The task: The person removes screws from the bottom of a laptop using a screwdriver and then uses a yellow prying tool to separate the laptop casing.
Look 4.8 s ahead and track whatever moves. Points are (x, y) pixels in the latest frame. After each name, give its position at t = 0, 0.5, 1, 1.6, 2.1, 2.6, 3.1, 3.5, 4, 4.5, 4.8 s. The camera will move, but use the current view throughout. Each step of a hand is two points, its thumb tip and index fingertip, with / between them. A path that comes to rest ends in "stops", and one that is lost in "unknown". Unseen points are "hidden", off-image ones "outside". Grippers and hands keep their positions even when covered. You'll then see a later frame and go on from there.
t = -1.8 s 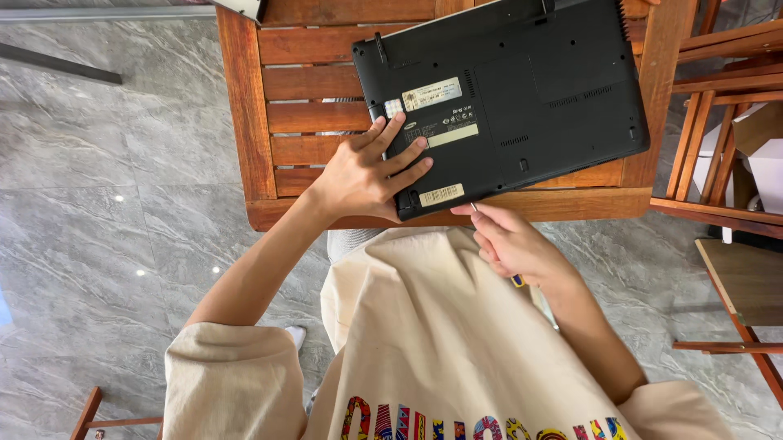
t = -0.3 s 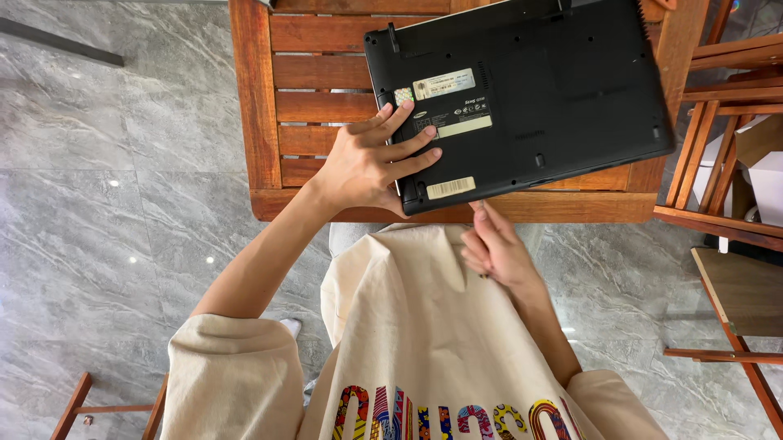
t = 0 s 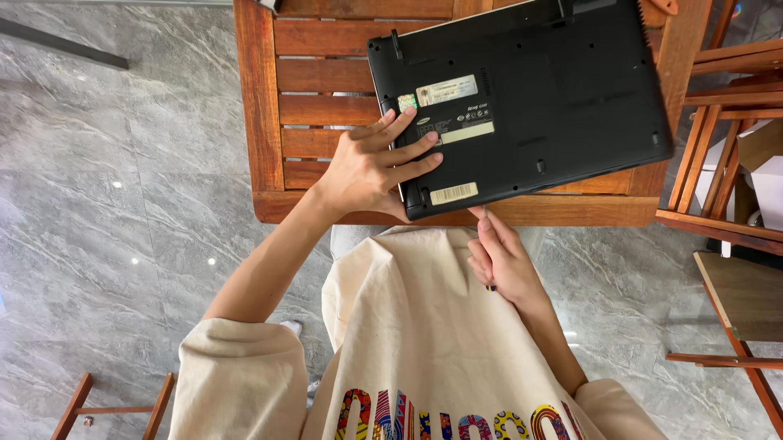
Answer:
black Samsung laptop: (522, 101) (525, 99) (527, 99) (527, 100) (526, 101) (520, 102) (520, 106) (519, 106) (516, 103) (507, 106) (505, 105)
yellow-handled screwdriver: (488, 248) (482, 233) (491, 233) (490, 233) (483, 234) hidden hidden hidden hidden hidden hidden
left hand: (431, 211)/(442, 162) (430, 204)/(443, 160) (428, 203)/(442, 160) (429, 205)/(443, 161) (429, 208)/(443, 163) (433, 209)/(441, 167) (434, 225)/(441, 168) (436, 231)/(442, 167) (435, 223)/(439, 166) (425, 199)/(447, 159) (429, 190)/(440, 157)
right hand: (482, 223)/(462, 203) (476, 223)/(463, 196) (487, 222)/(476, 191) (484, 223)/(476, 190) (478, 228)/(468, 202) (459, 223)/(443, 221) (454, 219)/(425, 229) (464, 222)/(443, 233) (457, 220)/(440, 225) (447, 221)/(436, 226) (442, 226)/(434, 223)

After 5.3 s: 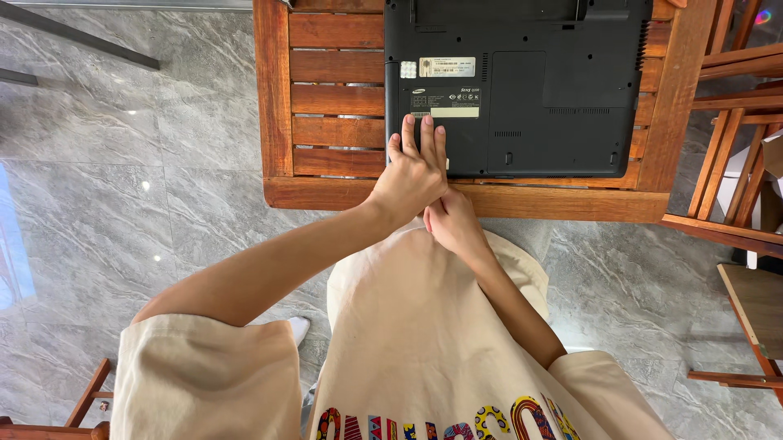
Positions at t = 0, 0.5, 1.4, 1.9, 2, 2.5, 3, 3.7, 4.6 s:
yellow-handled screwdriver: hidden hidden (442, 219) (438, 214) (434, 215) (427, 211) (429, 214) (424, 214) (457, 228)
left hand: (421, 159)/(438, 131) (422, 159)/(437, 145) (413, 165)/(448, 137) (403, 194)/(400, 128) (403, 179)/(399, 136) (402, 177)/(391, 138) (402, 175)/(394, 140) (403, 177)/(394, 146) (444, 85)/(425, 25)
right hand: (432, 195)/(428, 228) (432, 190)/(423, 207) (431, 188)/(420, 199) (429, 185)/(416, 199) (425, 187)/(411, 197) (417, 185)/(402, 197) (423, 190)/(408, 206) (416, 194)/(403, 208) (457, 199)/(445, 186)

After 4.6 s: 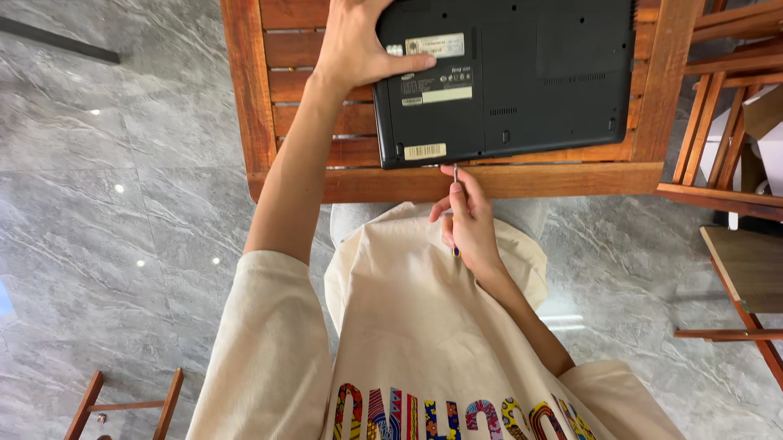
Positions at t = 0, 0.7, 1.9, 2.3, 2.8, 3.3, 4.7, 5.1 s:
black Samsung laptop: (503, 70) (503, 68) hidden (495, 72) (495, 72) (495, 70) (531, 63) (523, 66)
yellow-handled screwdriver: (455, 214) (458, 212) (454, 193) hidden hidden hidden (477, 194) (471, 189)
right hand: (454, 184)/(440, 171) (455, 179)/(441, 179) (439, 175)/(428, 194) (440, 175)/(431, 194) (440, 175)/(434, 195) (447, 197)/(439, 204) (463, 155)/(438, 169) (459, 162)/(431, 162)

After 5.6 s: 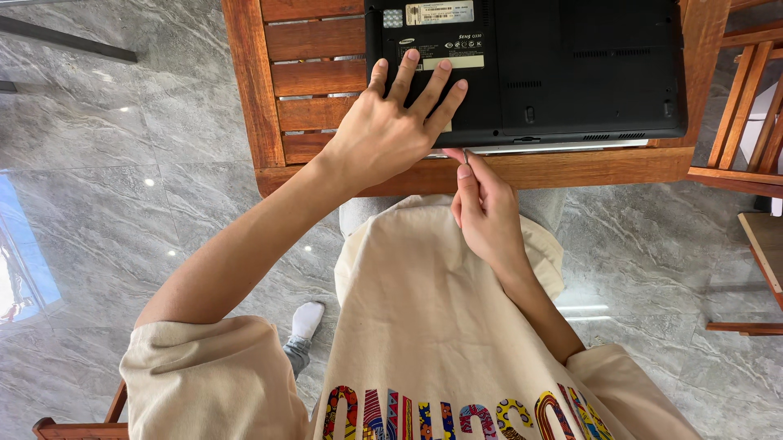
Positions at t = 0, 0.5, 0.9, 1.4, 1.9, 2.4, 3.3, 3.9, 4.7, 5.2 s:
black Samsung laptop: (525, 54) (525, 54) (524, 54) (524, 54) (522, 56) (526, 53) (507, 47) (515, 51) (519, 59) (517, 61)
yellow-handled screwdriver: (472, 186) (465, 188) (462, 188) (464, 189) (459, 187) (457, 188) (444, 186) (443, 195) (442, 207) (438, 208)
left hand: (447, 116)/(461, 87) (445, 115)/(460, 88) (447, 124)/(460, 88) (448, 132)/(461, 89) (442, 162)/(463, 92) (445, 122)/(464, 93) (430, 151)/(438, 95) (383, 100)/(392, 111) (386, 109)/(394, 84) (386, 113)/(392, 88)
right hand: (463, 168)/(442, 159) (455, 171)/(429, 171) (452, 171)/(426, 167) (452, 170)/(432, 155) (448, 170)/(427, 181) (448, 166)/(435, 187) (431, 168)/(427, 190) (423, 169)/(405, 187) (432, 187)/(414, 205) (430, 196)/(412, 210)

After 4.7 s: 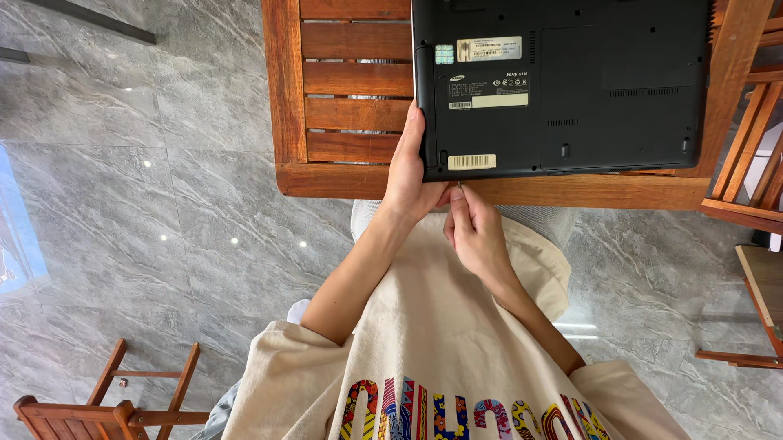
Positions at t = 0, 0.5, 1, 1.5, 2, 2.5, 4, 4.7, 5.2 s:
black Samsung laptop: (560, 75) (558, 76) (560, 73) (563, 76) (558, 78) (559, 77) (522, 63) (514, 58) (516, 54)
yellow-handled screwdriver: (465, 214) (461, 214) (456, 214) (460, 212) hidden hidden (484, 61) (478, 128) (647, 123)
left hand: (418, 112)/(427, 88) (418, 115)/(425, 92) (420, 114)/(426, 89) (423, 122)/(429, 95) (424, 124)/(432, 98) (425, 125)/(431, 102) (435, 182)/(402, 101) (435, 165)/(413, 137) (406, 167)/(401, 146)
right hand: (457, 193)/(437, 209) (454, 201)/(434, 214) (447, 194)/(441, 222) (447, 191)/(439, 218) (451, 194)/(451, 222) (440, 196)/(444, 223) (474, 118)/(463, 38) (447, 161)/(446, 120) (590, 114)/(624, 88)

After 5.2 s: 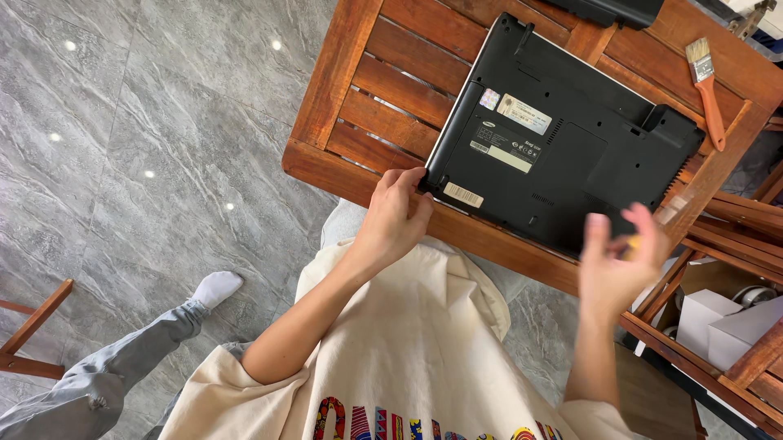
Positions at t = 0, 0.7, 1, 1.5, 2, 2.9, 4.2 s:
black Samsung laptop: (562, 144) (562, 147) (563, 146) (563, 144) (563, 145) (558, 140) (511, 127)
yellow-handled screwdriver: (633, 243) (642, 274) (638, 279) (639, 274) (630, 275) (634, 272) (422, 80)
left hand: (425, 197)/(423, 173) (435, 194)/(423, 173) (432, 189)/(424, 173) (428, 184)/(429, 176) (426, 176)/(429, 180) (430, 177)/(418, 183) (423, 175)/(445, 154)
right hand: (592, 216)/(625, 207) (613, 236)/(619, 250) (614, 237)/(612, 260) (612, 236)/(615, 261) (611, 236)/(613, 258) (592, 246)/(614, 259) (398, 64)/(420, 91)

